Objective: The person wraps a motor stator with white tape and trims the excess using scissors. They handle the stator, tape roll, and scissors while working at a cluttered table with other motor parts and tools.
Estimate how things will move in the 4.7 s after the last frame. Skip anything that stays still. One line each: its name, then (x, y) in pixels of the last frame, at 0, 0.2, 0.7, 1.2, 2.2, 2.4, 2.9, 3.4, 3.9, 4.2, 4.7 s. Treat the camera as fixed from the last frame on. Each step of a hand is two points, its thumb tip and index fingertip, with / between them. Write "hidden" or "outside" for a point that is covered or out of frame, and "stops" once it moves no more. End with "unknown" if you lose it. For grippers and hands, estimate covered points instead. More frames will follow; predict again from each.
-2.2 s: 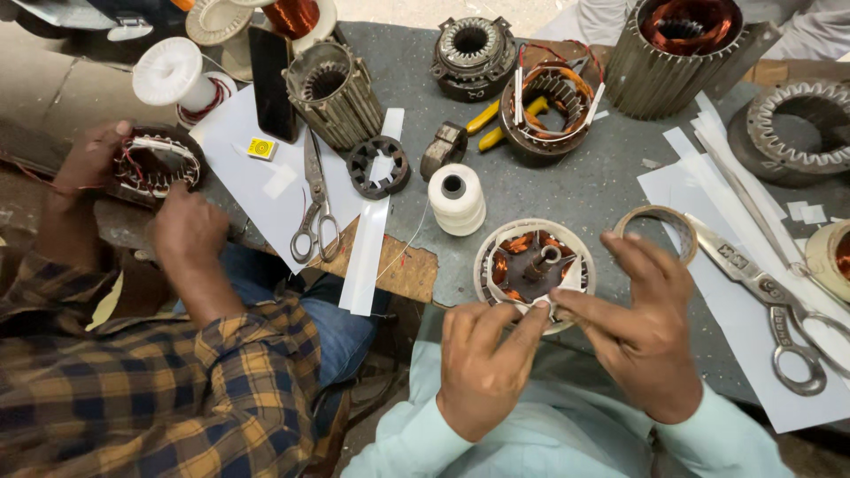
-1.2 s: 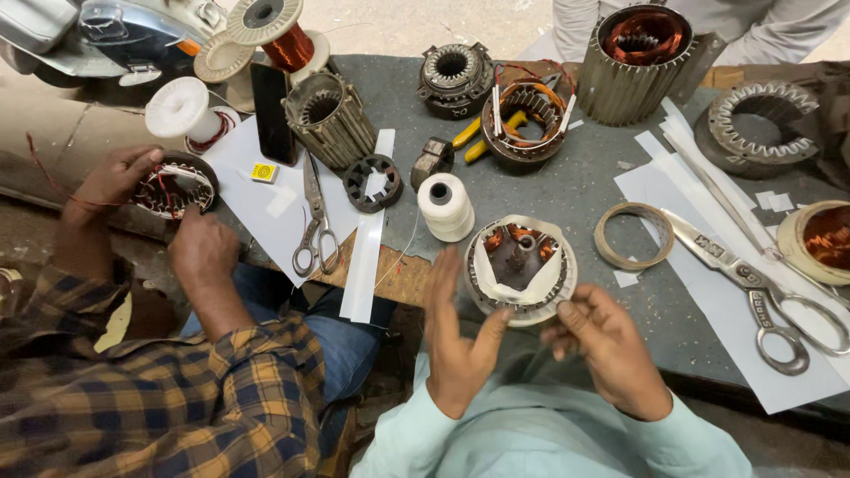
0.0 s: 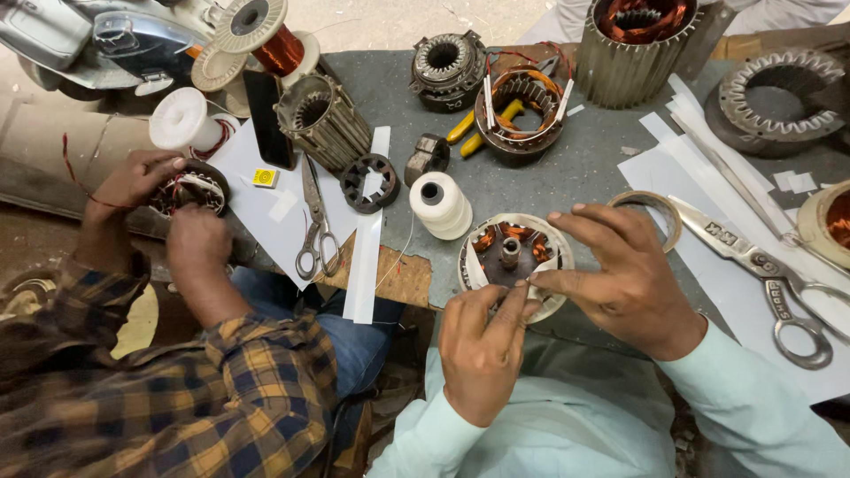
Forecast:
white plastic spool stand: (515, 268) (515, 268) (515, 268) (518, 273) (514, 271) (514, 271) (512, 277) (507, 273) (507, 273) (507, 273) (507, 286)
left hand: (528, 306)/(523, 281) (532, 307)/(521, 285) (504, 331)/(474, 293) (524, 311)/(485, 284) (539, 307)/(526, 285) (538, 308)/(529, 292) (523, 326)/(441, 255) (527, 305)/(514, 304) (533, 312)/(518, 289) (527, 310)/(518, 293) (562, 368)/(453, 287)
right hand: (557, 285)/(538, 279) (558, 287)/(535, 275) (595, 271)/(586, 242) (573, 305)/(601, 262) (580, 281)/(541, 273) (578, 279)/(547, 277) (564, 308)/(558, 309) (550, 289)/(564, 237) (546, 298)/(533, 275) (548, 283)/(529, 281) (569, 282)/(561, 291)

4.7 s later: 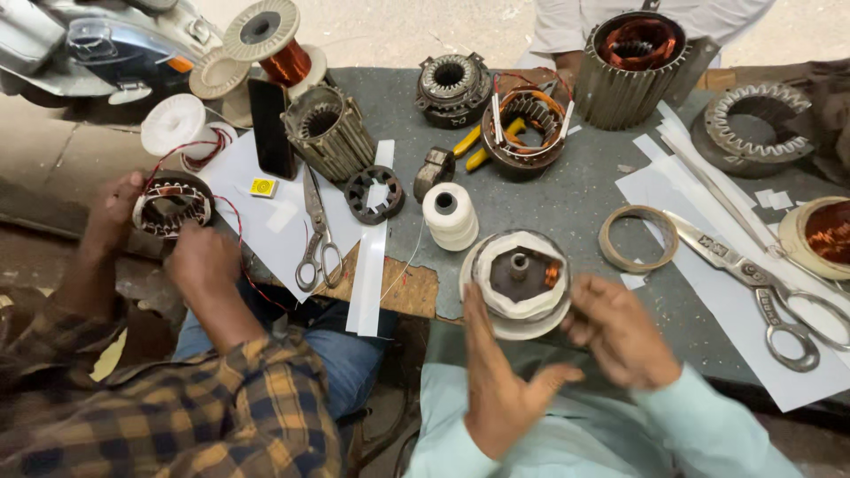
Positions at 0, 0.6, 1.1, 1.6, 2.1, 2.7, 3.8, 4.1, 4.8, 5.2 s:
copper-wound stator with shaft: (522, 275) (523, 268) (522, 265) (528, 270) (521, 243) (520, 244) (515, 257) (512, 251) (518, 246) (526, 259)
white plastic spool stand: (515, 288) (519, 276) (519, 276) (519, 276) (518, 258) (515, 268) stops
left hand: (576, 366)/(470, 285) (538, 306)/(526, 300) (545, 316)/(533, 291) (545, 320)/(538, 298) (533, 305)/(475, 251) (554, 288)/(542, 269) (487, 250)/(488, 221) (472, 282)/(495, 272) (460, 235)/(468, 220) (504, 238)/(488, 243)
right hand: (572, 287)/(562, 296) (559, 291)/(570, 241) (572, 298)/(544, 279) (573, 298)/(559, 289) (565, 303)/(559, 299) (567, 268)/(548, 256) (544, 243)/(539, 216) (515, 314)/(518, 284) (545, 290)/(545, 264) (546, 241)/(543, 221)

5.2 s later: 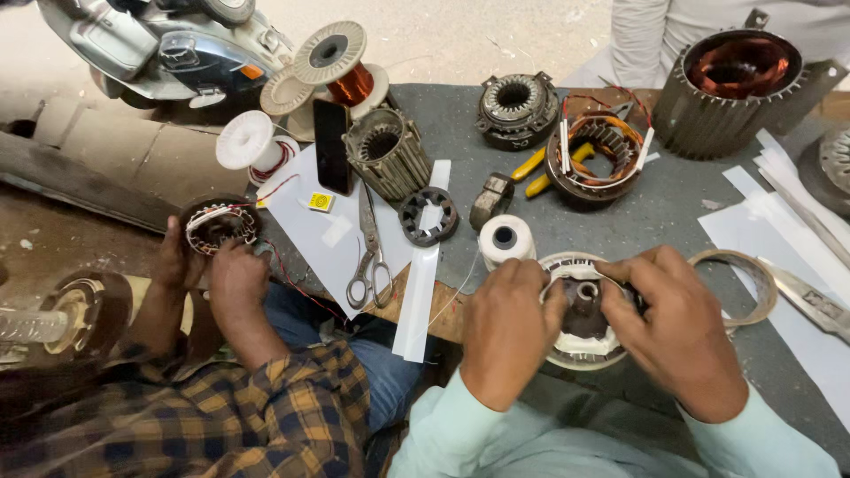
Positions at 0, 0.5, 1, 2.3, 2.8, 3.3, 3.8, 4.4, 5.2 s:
copper-wound stator with shaft: (582, 308) (571, 308) (566, 300) (563, 301) (568, 299) (564, 305) (609, 307) (720, 371) (717, 351)
left hand: (560, 285)/(541, 289) (567, 276)/(560, 266) (512, 320)/(539, 313) (512, 280)/(511, 267) (547, 281)/(527, 274) (515, 306)/(497, 251) (589, 285)/(589, 260) (568, 336)/(548, 305) (509, 357)/(508, 334)
right hand: (606, 291)/(603, 267) (582, 283)/(597, 273) (612, 346)/(593, 314) (626, 322)/(621, 303) (605, 288)/(609, 266) outside/(723, 257) (689, 406)/(745, 301) (820, 444)/(755, 290) (742, 414)/(762, 255)

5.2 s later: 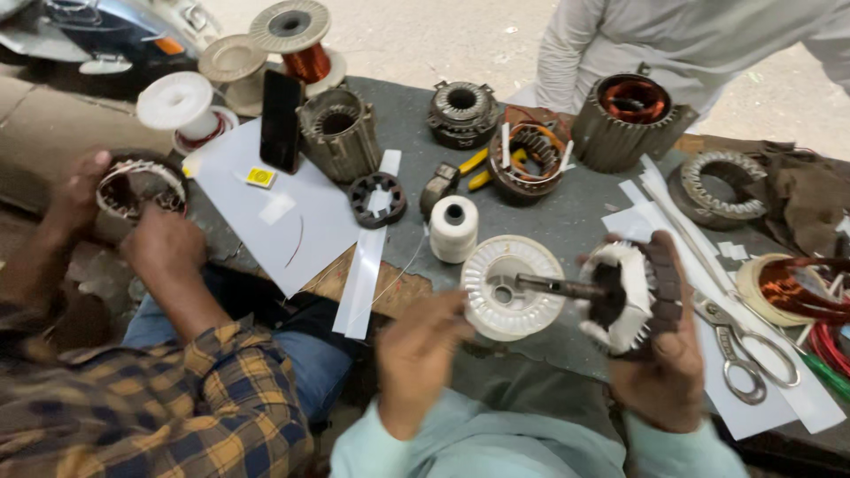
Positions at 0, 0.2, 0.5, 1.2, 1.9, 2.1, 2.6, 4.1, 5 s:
copper-wound stator with shaft: (627, 297) (563, 276) (500, 282) (515, 278) (516, 286) (525, 287) (527, 284) (518, 292) (550, 277)
white plastic spool stand: (513, 285) (513, 285) (513, 285) (513, 285) (505, 283) (514, 282) (522, 285) (520, 292) (550, 286)
left hand: (464, 324)/(464, 302) (390, 306)/(386, 282) (401, 304)/(401, 282) (501, 306)/(509, 283) (507, 341)/(443, 284) (493, 309)/(475, 270) (516, 330)/(522, 303) (526, 336)/(454, 270) (534, 324)/(537, 285)
right hand: (648, 333)/(652, 228) (548, 318)/(556, 223) (496, 326)/(480, 244) (514, 323)/(521, 291) (561, 315)/(544, 315) (565, 329)/(561, 311) (552, 319)/(549, 299) (557, 322)/(543, 321) (580, 310)/(585, 285)

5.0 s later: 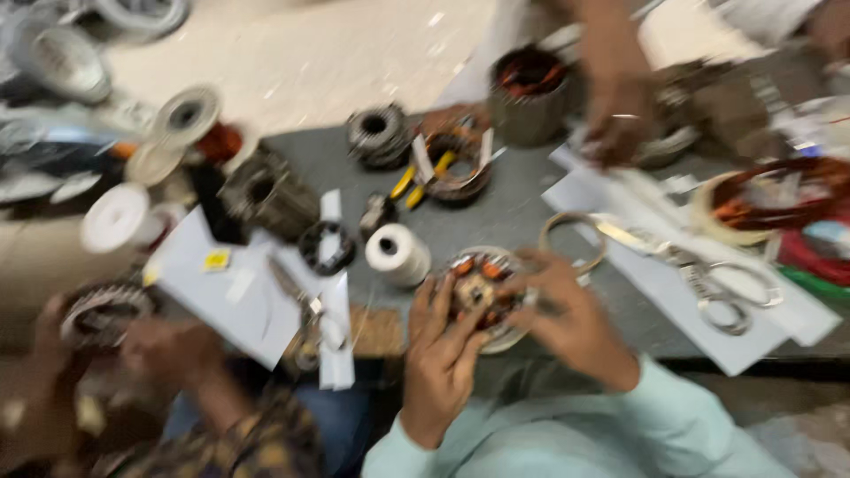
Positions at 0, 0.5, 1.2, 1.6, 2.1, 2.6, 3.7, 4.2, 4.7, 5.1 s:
copper-wound stator with shaft: (478, 292) (461, 305) (467, 314) (472, 313) (466, 312) (470, 314) (461, 304) stops
roll of white tape: (572, 242) (572, 242) (572, 242) (572, 242) (572, 242) (551, 258) (509, 273) (508, 273) (527, 289) (558, 309)
white plastic spool stand: (481, 300) (462, 318) (459, 319) (465, 321) stops
left hand: (476, 341)/(467, 304) (431, 326)/(405, 275) (443, 362)/(421, 317) (438, 339)/(409, 287) (464, 351)/(459, 327) (469, 348)/(465, 329) (467, 321)/(455, 290) (477, 333)/(468, 320) (489, 324)/(470, 291) (506, 333)/(500, 314)
right hand: (516, 316)/(514, 290) (505, 348)/(500, 336) (513, 304)/(509, 278) (511, 347)/(506, 341) (478, 339)/(472, 324) (553, 283)/(552, 262) (494, 330)/(494, 305) (501, 323)/(497, 297) (520, 306)/(520, 288) (539, 312)/(534, 302)

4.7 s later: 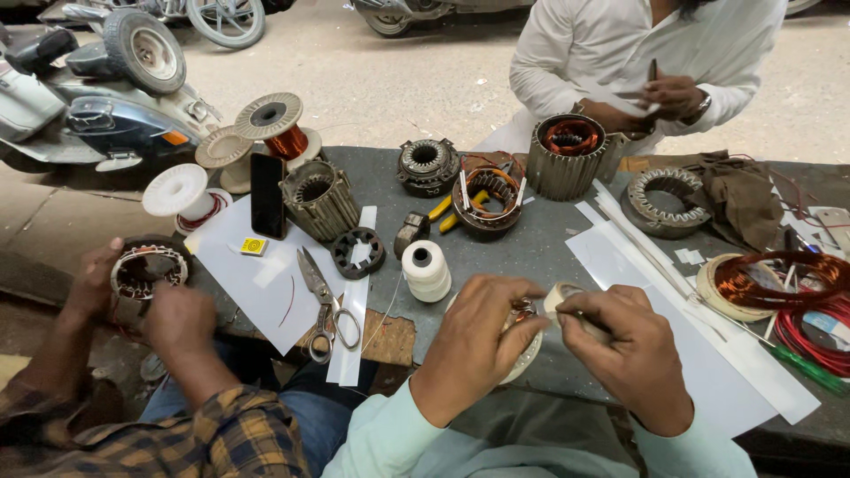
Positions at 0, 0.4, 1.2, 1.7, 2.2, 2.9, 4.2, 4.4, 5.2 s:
roll of white tape: (571, 309) (598, 333) (605, 290) (601, 288) (603, 294) (602, 297) (620, 328) (673, 311) (746, 402)
left hand: (542, 328)/(532, 294) (556, 339)/(556, 318) (464, 358)/(498, 345) (435, 365)/(419, 372) (268, 295)/(264, 292) (197, 302)/(193, 310) (422, 336)/(384, 319) (419, 354)/(376, 336) (477, 358)/(457, 342)
right hand: (565, 322)/(567, 306) (579, 332)/(575, 323) (612, 316)/(620, 263) (606, 319)/(603, 294) (607, 320)/(603, 300) (608, 332)/(607, 307) (621, 357)/(619, 347) (636, 334)/(646, 318) (717, 426)/(730, 424)

